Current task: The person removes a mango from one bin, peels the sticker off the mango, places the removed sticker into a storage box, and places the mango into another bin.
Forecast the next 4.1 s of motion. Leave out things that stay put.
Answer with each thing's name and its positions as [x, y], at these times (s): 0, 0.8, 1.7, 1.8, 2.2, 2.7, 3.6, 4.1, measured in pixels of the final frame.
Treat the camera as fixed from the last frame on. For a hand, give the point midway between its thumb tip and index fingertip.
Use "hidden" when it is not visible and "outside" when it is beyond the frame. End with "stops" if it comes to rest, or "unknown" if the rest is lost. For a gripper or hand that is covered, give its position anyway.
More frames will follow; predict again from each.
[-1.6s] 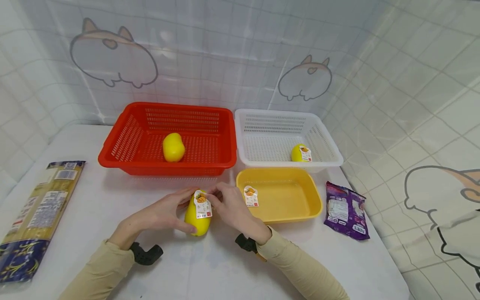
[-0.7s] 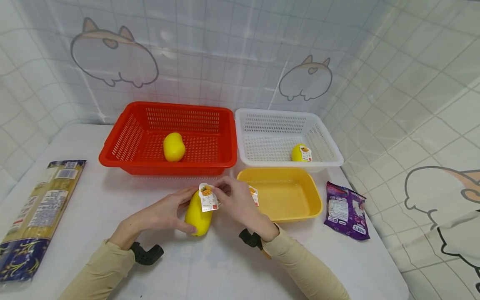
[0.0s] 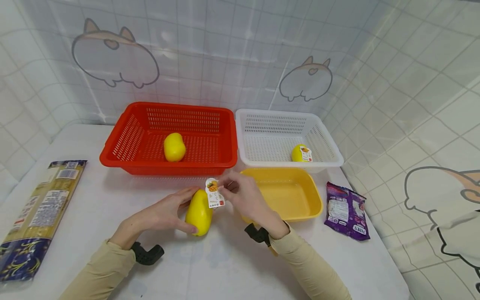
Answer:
white and orange fruit sticker: [215, 193] [223, 190] [247, 183] [249, 182] [254, 180] [259, 183] [268, 194] [268, 195]
right hand: [211, 190] [219, 188] [243, 181] [244, 181] [250, 180] [255, 183] [265, 194] [264, 196]

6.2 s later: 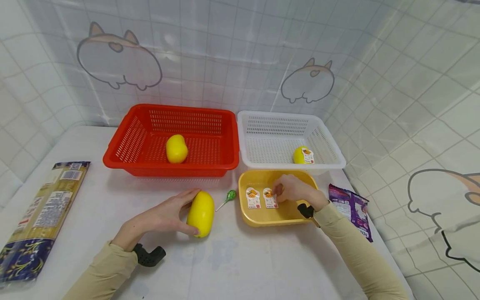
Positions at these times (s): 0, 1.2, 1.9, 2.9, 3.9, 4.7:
right hand: [268, 200] [271, 195] [263, 191] [229, 193] [200, 202] [194, 201]

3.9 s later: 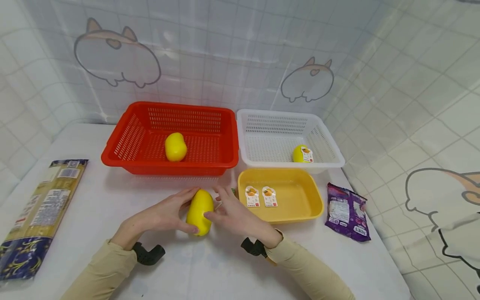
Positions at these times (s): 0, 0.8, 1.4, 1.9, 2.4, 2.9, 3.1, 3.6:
left hand: [194, 211] [196, 210] [195, 210] [191, 207] [174, 192] [140, 168] [125, 156] [102, 151]

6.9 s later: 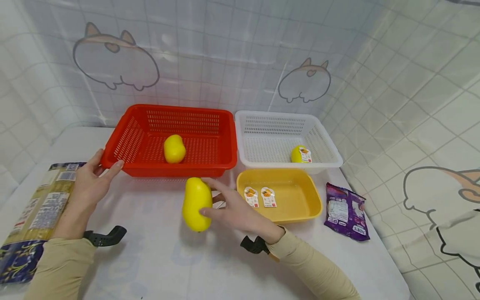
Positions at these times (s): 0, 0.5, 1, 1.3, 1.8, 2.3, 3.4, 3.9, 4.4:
yellow mango: [197, 204] [197, 199] [197, 194] [196, 191] [195, 185] [194, 173] [190, 152] [188, 144] [189, 138]
right hand: [190, 197] [191, 191] [191, 185] [189, 182] [187, 175] [187, 164] [180, 140] [178, 133] [179, 127]

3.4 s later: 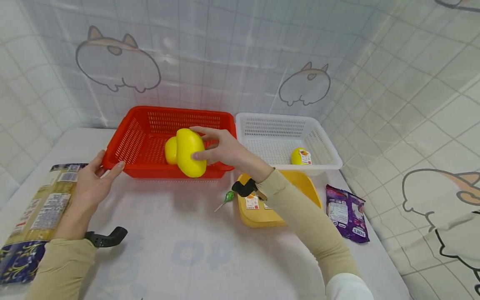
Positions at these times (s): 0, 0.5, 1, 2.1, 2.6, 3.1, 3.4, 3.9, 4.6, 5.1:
yellow mango: [191, 153] [189, 146] [190, 140] [196, 139] [197, 141] [196, 140] [199, 138] [198, 141] [196, 149] [196, 153]
right hand: [182, 142] [179, 134] [181, 129] [187, 128] [189, 131] [189, 130] [193, 129] [191, 132] [189, 140] [188, 144]

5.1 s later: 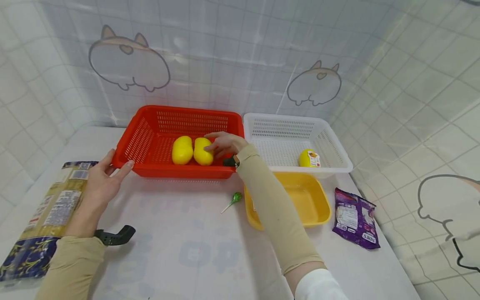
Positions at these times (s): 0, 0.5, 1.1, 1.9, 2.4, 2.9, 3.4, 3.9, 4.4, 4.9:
right hand: [196, 143] [196, 144] [195, 145] [196, 144] [196, 137] [194, 127] [196, 129] [203, 134] [213, 138] [223, 140]

